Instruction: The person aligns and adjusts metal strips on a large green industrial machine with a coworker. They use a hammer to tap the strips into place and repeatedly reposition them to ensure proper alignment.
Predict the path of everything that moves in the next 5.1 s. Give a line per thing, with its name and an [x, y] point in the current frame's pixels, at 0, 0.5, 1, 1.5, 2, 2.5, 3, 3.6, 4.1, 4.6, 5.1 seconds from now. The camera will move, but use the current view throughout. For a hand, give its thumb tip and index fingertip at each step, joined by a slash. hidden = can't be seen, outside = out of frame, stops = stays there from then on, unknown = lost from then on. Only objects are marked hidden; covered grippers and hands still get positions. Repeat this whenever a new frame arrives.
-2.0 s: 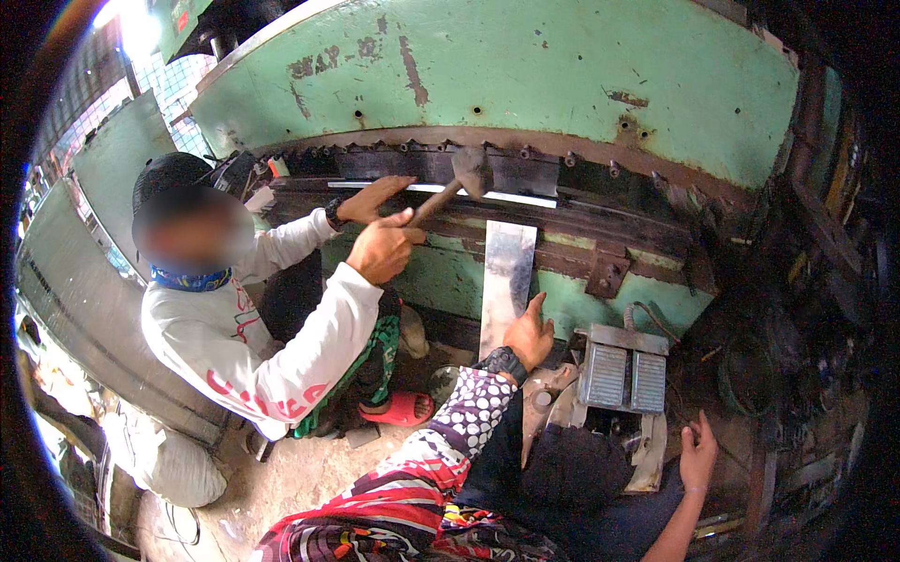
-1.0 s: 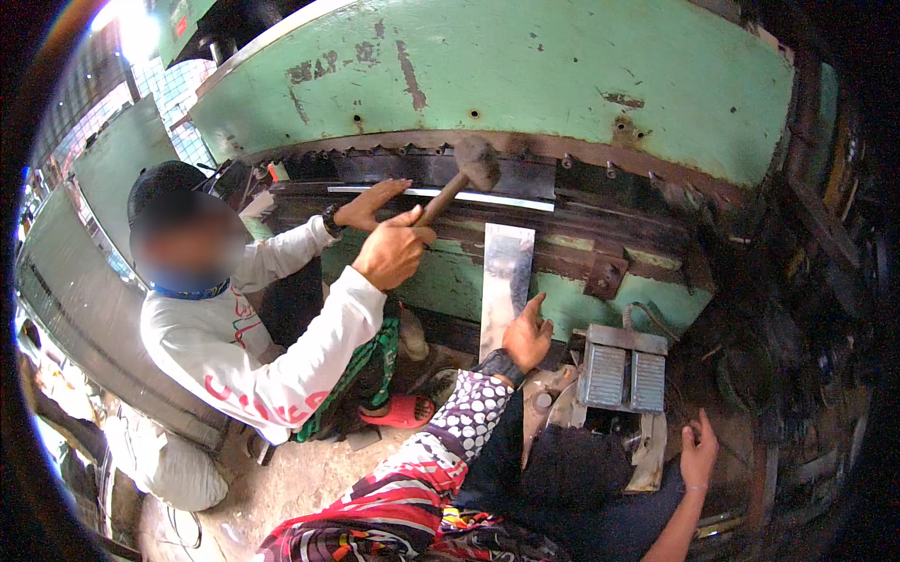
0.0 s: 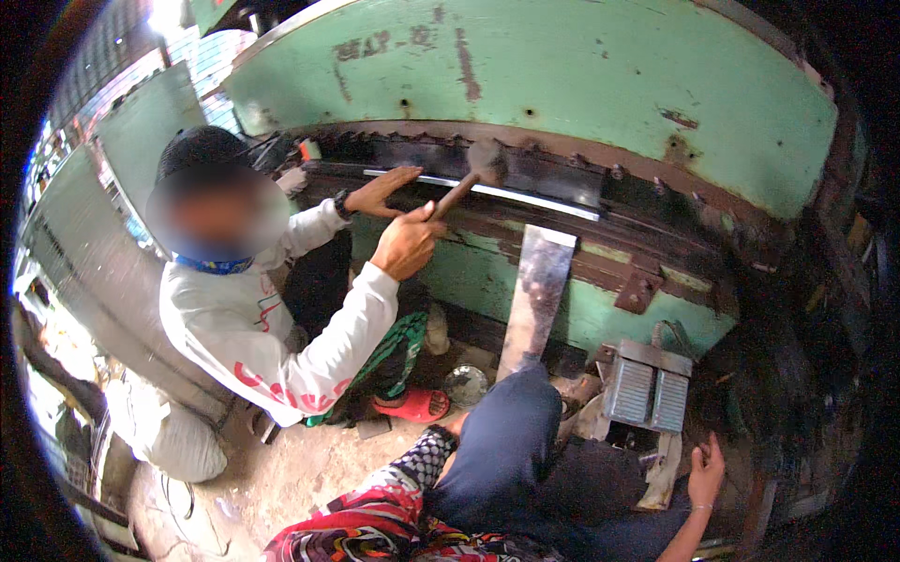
long bent shiny metal strip: [485, 190] [485, 190] [485, 190] [485, 190] [485, 190] [485, 190] [485, 190] [496, 196] [499, 198] [496, 187] [484, 208]
left hand: [481, 412]/[487, 418] [480, 411]/[487, 419] [471, 438]/[480, 447] [469, 407]/[488, 417] [489, 353]/[496, 345] [536, 273]/[541, 268] [561, 274]/[563, 269] [539, 219]/[544, 218] [539, 222]/[543, 219] [538, 205]/[546, 204] [532, 195]/[537, 199]
right hand: [697, 451]/[714, 433] [700, 452]/[716, 434] [698, 452]/[715, 433] [698, 451]/[715, 434] [698, 448]/[715, 430] [704, 447]/[716, 432] [605, 457]/[623, 429] [600, 468]/[619, 440] [599, 461]/[616, 434] [597, 460]/[615, 434] [631, 331]/[644, 291]

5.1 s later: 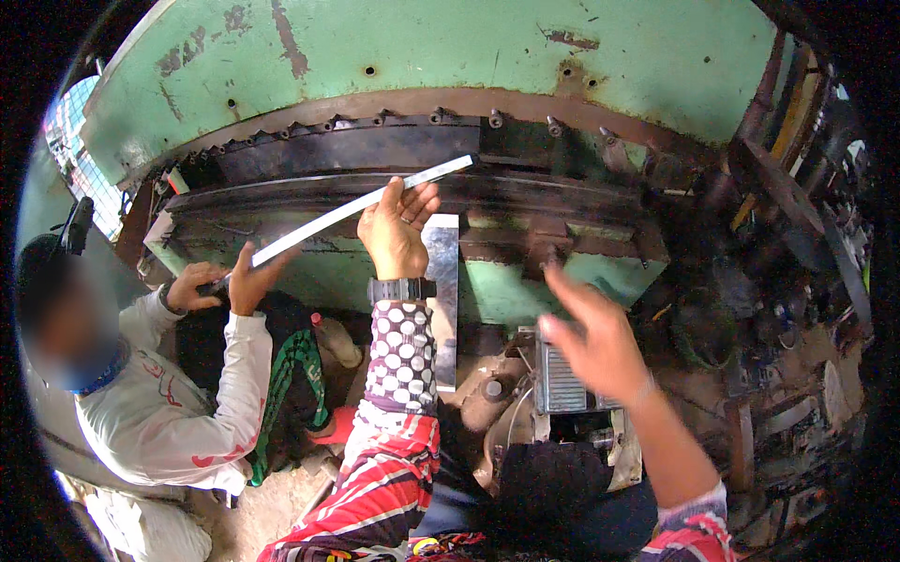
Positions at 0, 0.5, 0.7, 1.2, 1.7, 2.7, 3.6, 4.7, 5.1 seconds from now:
long bent shiny metal strip: [345, 212] [340, 219] [356, 217] [355, 200] [354, 196] [415, 181] [415, 211] [355, 197] [345, 193]
left hand: [399, 181]/[407, 183] [470, 205]/[477, 207] [505, 227]/[502, 213] [503, 231]/[461, 170] [513, 221]/[458, 175] [455, 204]/[472, 202] [418, 199]/[418, 195] [423, 205]/[422, 211] [428, 203]/[430, 207]
right hand: [546, 325]/[554, 273] [503, 204]/[489, 170] [531, 213]/[518, 193] [584, 227]/[571, 204] [584, 222]/[576, 207] [576, 212]/[579, 220] [563, 253]/[572, 211] [488, 199]/[480, 197] [507, 229]/[502, 215]

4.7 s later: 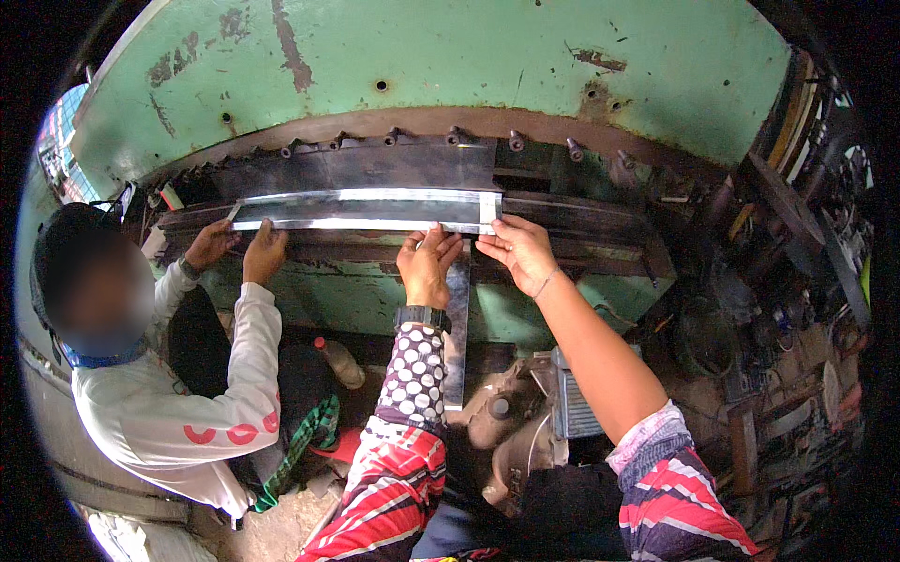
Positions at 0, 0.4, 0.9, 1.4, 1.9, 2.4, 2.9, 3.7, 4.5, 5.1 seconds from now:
long bent shiny metal strip: [366, 211] [356, 206] [343, 208] [346, 206] [343, 199] stops
left hand: [432, 222]/[431, 229] [437, 219]/[439, 225] [446, 212]/[444, 226] [444, 210]/[441, 224] [443, 207]/[445, 216] stops
right hand: [496, 218]/[488, 217] [514, 245]/[510, 233] [680, 384]/[678, 371] [624, 431]/[628, 419] [620, 436]/[616, 431] [612, 438]/[611, 429] [609, 439]/[608, 430] [607, 442]/[604, 434] stops

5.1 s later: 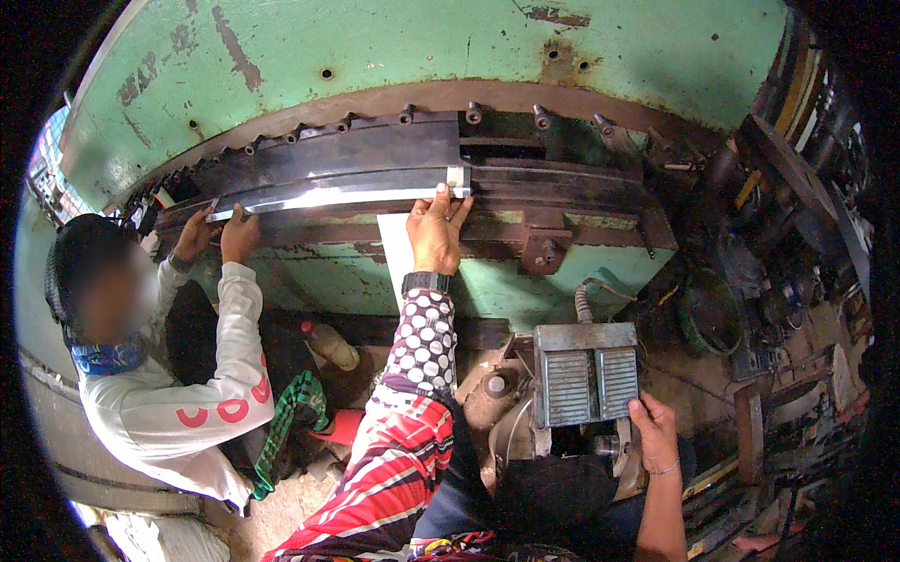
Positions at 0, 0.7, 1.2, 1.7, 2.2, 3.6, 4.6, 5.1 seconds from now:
long bent shiny metal strip: [339, 191] [339, 194] [339, 188] [341, 189] [343, 188] [351, 166] stops
left hand: [440, 187]/[445, 190] [438, 192]/[444, 195] [440, 188]/[443, 190] [443, 186]/[442, 197] [456, 188]/[461, 190] [505, 274]/[510, 271] [508, 268]/[512, 265] [506, 267]/[510, 263]
right hand: [632, 404]/[629, 396] [632, 408]/[628, 401] [630, 405]/[626, 399] [631, 407]/[627, 401] [640, 399]/[632, 396] [625, 366]/[620, 363] stops

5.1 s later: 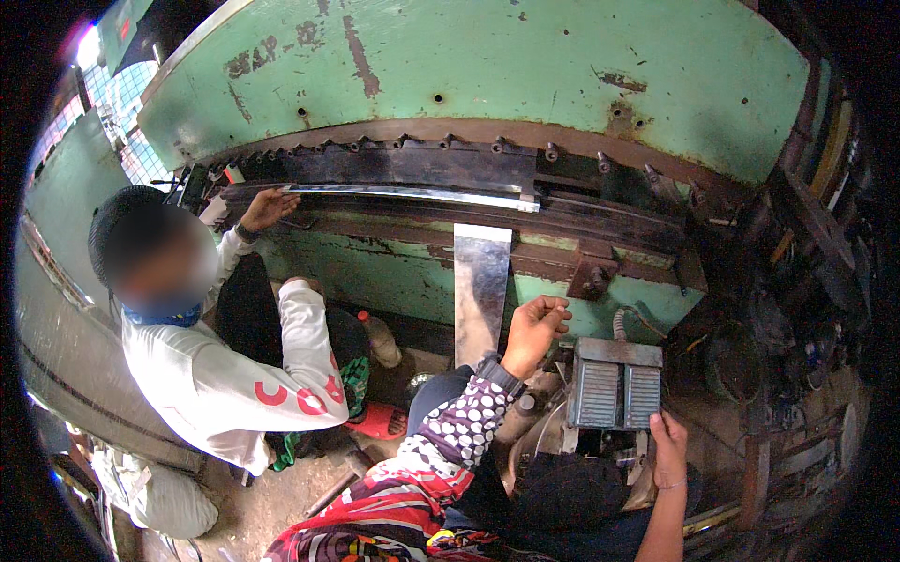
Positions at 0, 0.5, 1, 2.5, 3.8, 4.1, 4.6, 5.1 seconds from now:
left hand: [561, 309]/[566, 305] [562, 307]/[566, 304] [561, 307]/[565, 305] [487, 278]/[489, 263] [527, 331]/[525, 314] [554, 313]/[552, 293] [511, 343]/[503, 316] [449, 451]/[437, 413]
right hand: [653, 419]/[650, 413] [654, 419]/[649, 416] [652, 420]/[652, 412] [650, 406]/[643, 403] [649, 410]/[642, 409] [649, 412]/[645, 408] [645, 455]/[656, 442] [564, 375]/[573, 357]

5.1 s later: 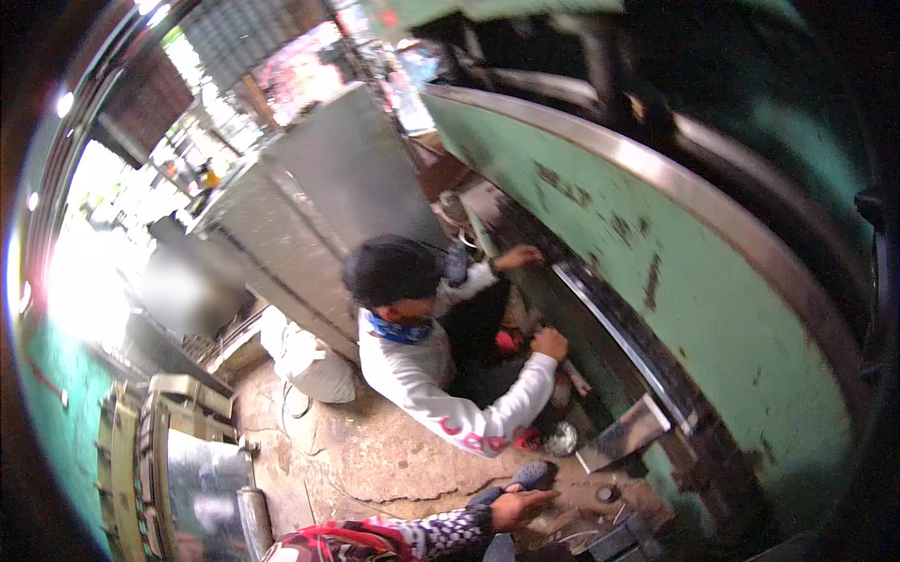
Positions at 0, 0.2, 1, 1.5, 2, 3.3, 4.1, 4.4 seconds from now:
short metal channel piece: hidden hidden hidden hidden hidden [652, 473] [631, 477] [659, 442]
left hand: [536, 507]/[548, 487] [439, 426]/[437, 409] [253, 200]/[239, 194] [413, 180]/[414, 163] [453, 198]/[456, 192] [653, 497]/[661, 477] [632, 488]/[641, 478] [652, 464]/[658, 424]
right hand: [619, 517]/[637, 508] [583, 432]/[600, 417] [589, 491]/[610, 485] [578, 554]/[601, 550] [575, 551]/[598, 547] [651, 513]/[660, 500] [606, 547]/[624, 539] [602, 544]/[619, 540]

